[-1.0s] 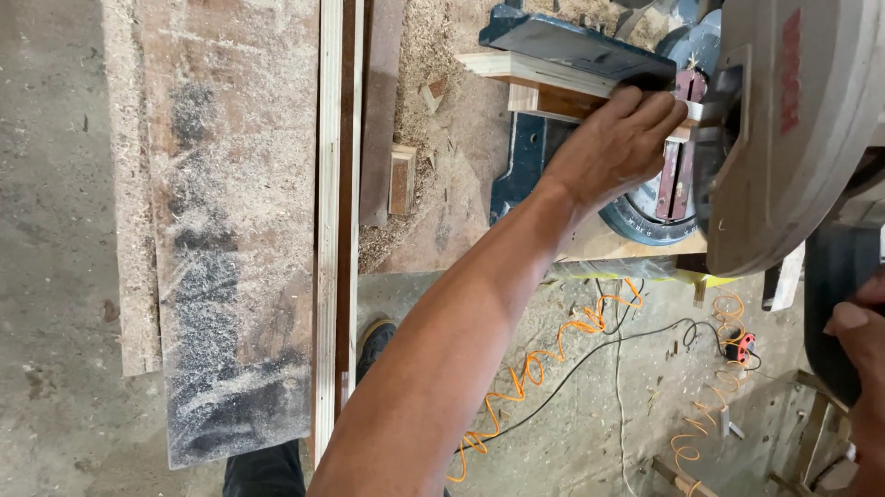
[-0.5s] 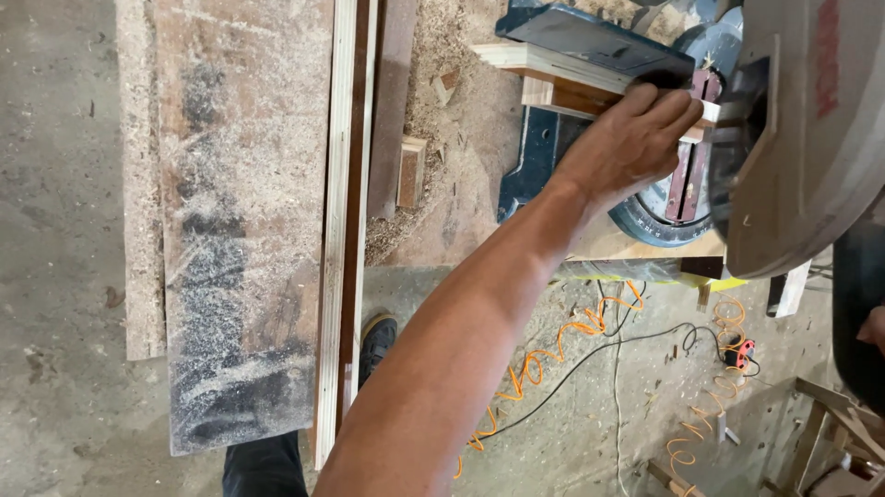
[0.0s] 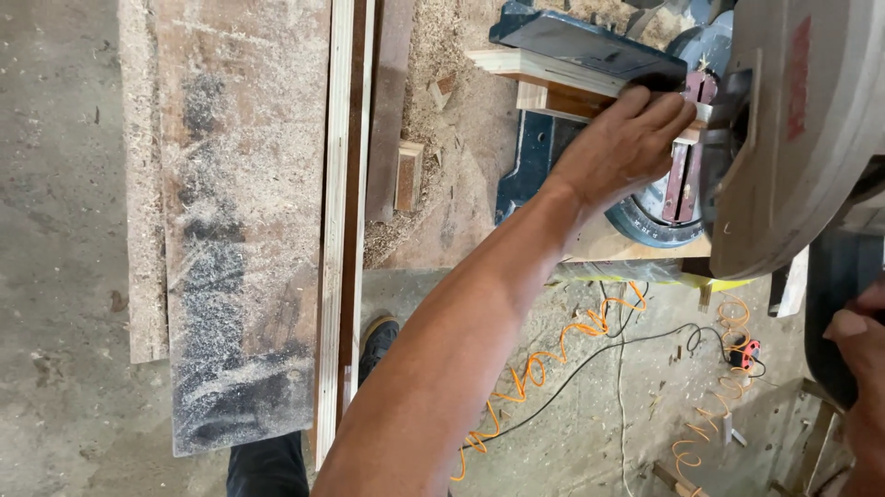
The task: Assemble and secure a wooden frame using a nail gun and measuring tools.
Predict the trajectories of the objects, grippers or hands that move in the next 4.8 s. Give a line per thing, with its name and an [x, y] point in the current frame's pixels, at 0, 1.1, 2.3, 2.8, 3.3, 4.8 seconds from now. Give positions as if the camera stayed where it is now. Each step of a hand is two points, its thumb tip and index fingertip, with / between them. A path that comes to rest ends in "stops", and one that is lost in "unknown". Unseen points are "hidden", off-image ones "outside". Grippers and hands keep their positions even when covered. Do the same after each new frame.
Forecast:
grey miter saw head with dark handle: [813, 127] [805, 148] [786, 152] [780, 155] [776, 152] [788, 154]
left hand: [627, 146]/[637, 145] [628, 156]/[629, 159] [618, 153]/[625, 161] [628, 154]/[624, 153] [624, 161]/[624, 168] [634, 159]/[624, 157]
right hand: [851, 333]/[848, 341] [802, 324]/[874, 282] [780, 321]/[841, 280] [773, 319]/[837, 281] [771, 319]/[828, 284] [755, 306]/[783, 274]

